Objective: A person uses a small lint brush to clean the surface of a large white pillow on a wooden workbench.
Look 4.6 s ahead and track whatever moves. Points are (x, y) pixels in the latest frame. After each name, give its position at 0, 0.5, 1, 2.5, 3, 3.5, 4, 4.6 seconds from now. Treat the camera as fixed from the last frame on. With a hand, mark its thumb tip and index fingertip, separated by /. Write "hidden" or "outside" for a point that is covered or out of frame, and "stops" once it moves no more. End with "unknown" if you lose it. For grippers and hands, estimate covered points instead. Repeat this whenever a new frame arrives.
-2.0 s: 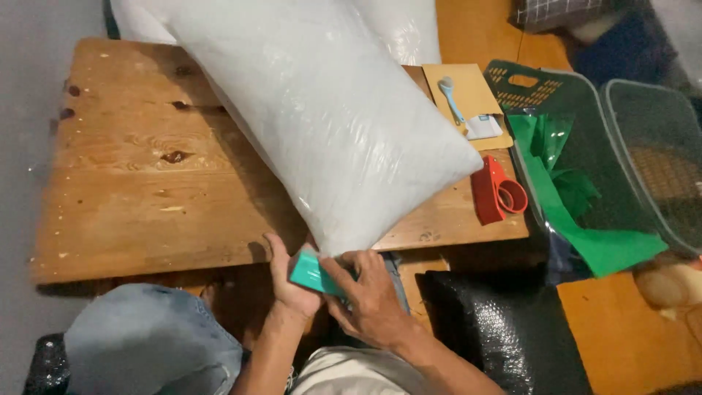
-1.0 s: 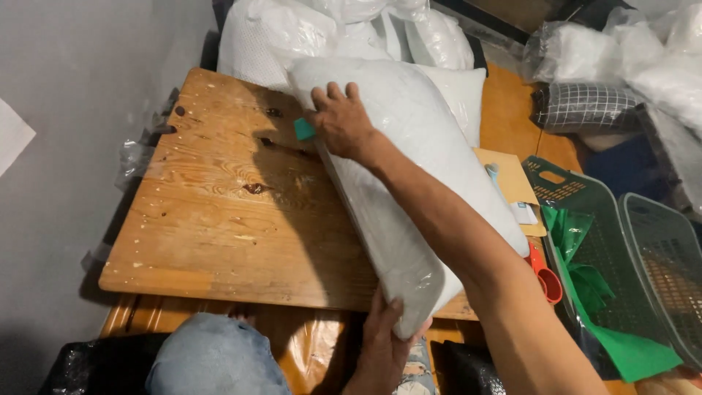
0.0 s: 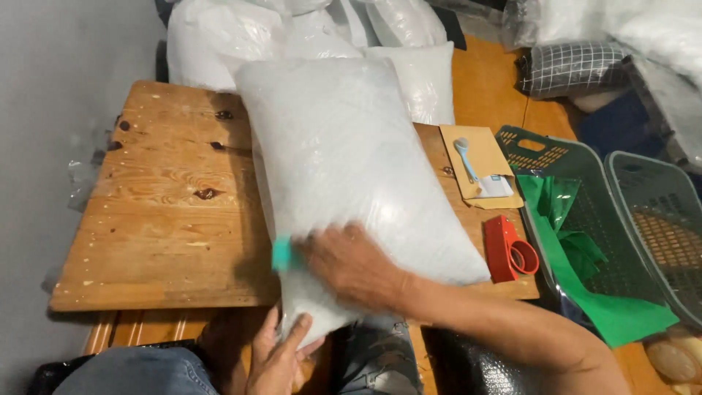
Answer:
large white plastic-wrapped pillow: (346, 181) (345, 180) (342, 192) (336, 174) (348, 174) (337, 170) (324, 181) (332, 167)
teal lint brush: (288, 253) (323, 244) hidden (410, 316) (408, 214) (333, 332) (393, 353) (342, 194)
left hand: (305, 316)/(297, 295) (298, 313)/(294, 294) (299, 314)/(286, 288) (302, 276)/(308, 268) (335, 268)/(354, 251) (292, 302)/(342, 263) (335, 290)/(376, 281) (291, 298)/(348, 276)
right hand: (311, 266)/(295, 245) (361, 261)/(341, 242) (435, 198)/(438, 209) (407, 335)/(425, 303) (408, 235)/(414, 203) (358, 334)/(337, 314) (412, 353)/(391, 337) (346, 219)/(347, 185)

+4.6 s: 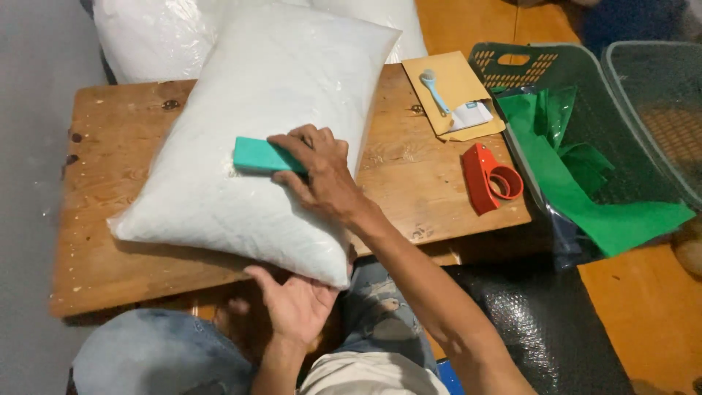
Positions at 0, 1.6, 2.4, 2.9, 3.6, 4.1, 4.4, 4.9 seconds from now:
large white plastic-wrapped pillow: (269, 132) hidden (247, 170) (237, 169) (236, 168) (245, 161) (236, 167) (238, 169)
teal lint brush: (268, 156) (444, 138) (357, 139) (406, 105) (367, 72) (279, 129) (316, 61) (222, 172)
right hand: (277, 180)/(272, 146) (424, 147)/(453, 131) (350, 169)/(369, 136) (408, 111)/(410, 99) (372, 83)/(370, 60) (291, 153)/(288, 116) (318, 94)/(317, 57) (244, 179)/(220, 148)

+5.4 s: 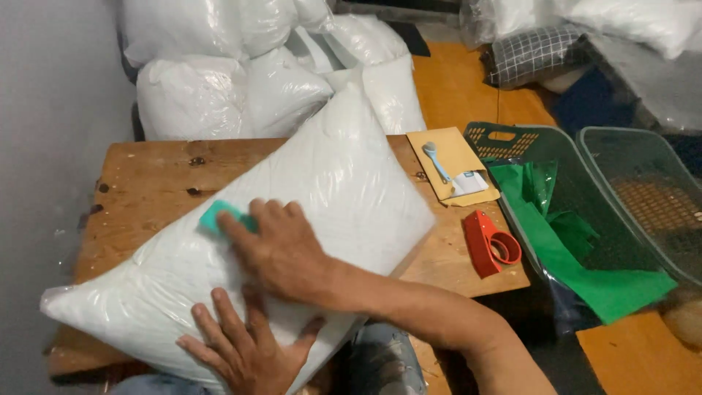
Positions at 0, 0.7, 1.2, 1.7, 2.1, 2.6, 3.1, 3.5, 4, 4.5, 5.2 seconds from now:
large white plastic-wrapped pillow: (274, 252) (272, 249) (267, 244) (283, 236) (281, 229) (282, 221) (278, 224) (290, 221) (291, 223) (277, 212) (272, 226)
teal lint brush: (227, 219) (306, 131) (349, 82) (253, 271) (406, 171) (368, 321) (431, 201) (449, 193) (366, 316) (326, 369) (260, 316)
left hand: (319, 323)/(242, 286) (328, 327)/(250, 297) (325, 326)/(246, 293) (311, 316)/(244, 295) (309, 299)/(233, 251) (294, 230)/(254, 184) (329, 261)/(285, 194) (331, 252)/(285, 192) (336, 235)/(291, 177) (330, 213)/(298, 172) (315, 196)/(304, 169)
right hand: (244, 246)/(230, 212) (268, 160)/(273, 161) (351, 102)/(345, 78) (272, 278)/(256, 258) (411, 172)/(408, 162) (359, 345)/(384, 308) (425, 214)/(436, 191) (449, 204)/(465, 186) (379, 319)/(382, 292) (343, 363)/(330, 335) (284, 321)/(274, 307)

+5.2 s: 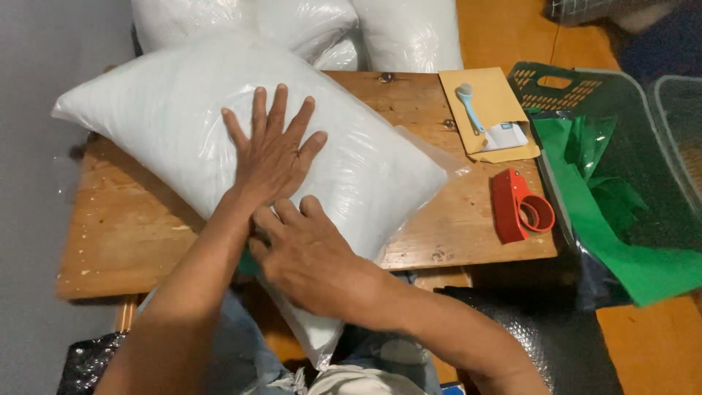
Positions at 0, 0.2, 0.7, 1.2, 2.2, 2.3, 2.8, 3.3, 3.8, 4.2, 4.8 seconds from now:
large white plastic-wrapped pillow: (269, 165) (267, 155) (277, 158) (275, 159) (291, 163) (286, 159) (271, 155) (308, 92) (292, 121) (294, 128) (293, 140)
teal lint brush: (250, 263) (289, 338) (331, 238) (362, 174) (369, 255) (428, 189) (467, 172) (365, 293) (308, 292) (430, 185) (326, 227)
left hand: (319, 133)/(310, 100) (317, 133)/(308, 98) (321, 132)/(309, 100) (327, 124)/(311, 96) (318, 137)/(304, 102) (317, 142)/(305, 105) (259, 175)/(164, 160) (234, 176)/(262, 167) (281, 260)/(287, 249) (285, 242)/(302, 261) (291, 260)/(310, 249)
right hand: (276, 270)/(266, 255) (316, 341)/(305, 321) (344, 249)/(328, 224) (370, 204)/(369, 168) (371, 275)/(381, 254) (417, 210)/(441, 183) (455, 163)/(453, 159) (378, 289)/(383, 239) (302, 320)/(329, 271) (420, 200)/(450, 171) (325, 244)/(321, 217)

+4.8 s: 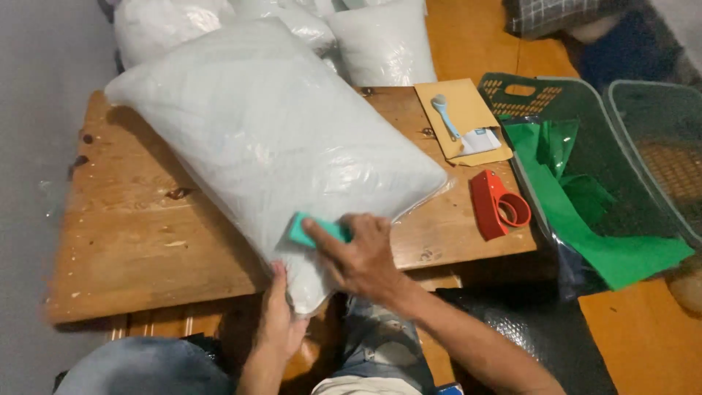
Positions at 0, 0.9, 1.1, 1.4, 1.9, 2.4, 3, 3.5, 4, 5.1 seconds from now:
teal lint brush: (316, 232) (269, 78) (263, 149) (302, 151) (294, 88) (371, 208) (364, 282) (194, 129) (329, 315) (343, 308)
left hand: (283, 268)/(302, 258) (309, 295)/(286, 262) (268, 269)/(238, 263) (304, 173)/(294, 127) (298, 111)/(282, 87) (359, 218)/(353, 188) (355, 289)/(359, 265) (208, 142)/(182, 124) (330, 331)/(316, 298) (325, 313)/(341, 298)
right hand: (316, 249)/(311, 223) (275, 96)/(267, 70) (275, 157)/(255, 130) (300, 174)/(293, 126) (373, 117)/(367, 106) (377, 123)/(369, 112) (377, 127)/(368, 116) (377, 126)/(369, 116) (379, 127)/(369, 117) (379, 133)/(370, 122)

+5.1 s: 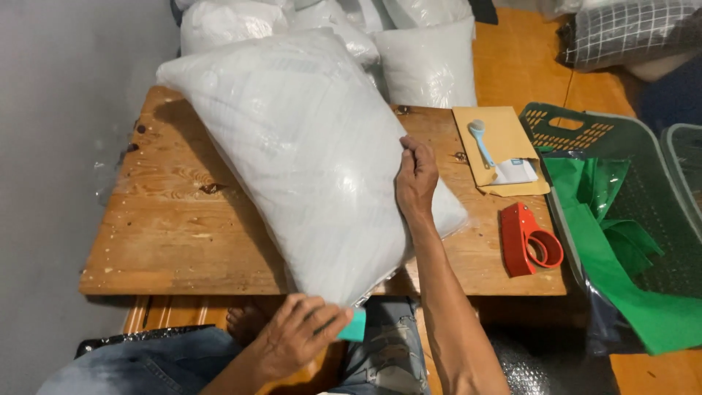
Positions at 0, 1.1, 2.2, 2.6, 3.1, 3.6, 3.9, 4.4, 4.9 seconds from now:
large white plastic-wrapped pillow: (313, 154) (320, 168) (327, 174) (327, 174) (315, 190) (318, 173) (311, 149) (303, 156) (303, 146)
teal lint brush: (349, 324) (303, 140) (298, 283) (290, 291) (335, 126) (347, 309) (308, 249) (362, 75) (306, 296)
left hand: (331, 326)/(349, 313) (304, 153)/(297, 123) (292, 299)/(309, 208) (292, 215)/(291, 167) (278, 167)/(285, 146) (301, 176)/(287, 140) (292, 139)/(279, 111) (297, 134)/(297, 113) (291, 133)/(295, 114)
right hand: (410, 151)/(402, 140) (408, 151)/(401, 139) (293, 316)/(282, 282) (309, 296)/(284, 282) (352, 149)/(341, 126) (358, 320)/(344, 307) (329, 267)/(311, 249) (369, 99)/(364, 78) (314, 309)/(308, 303)

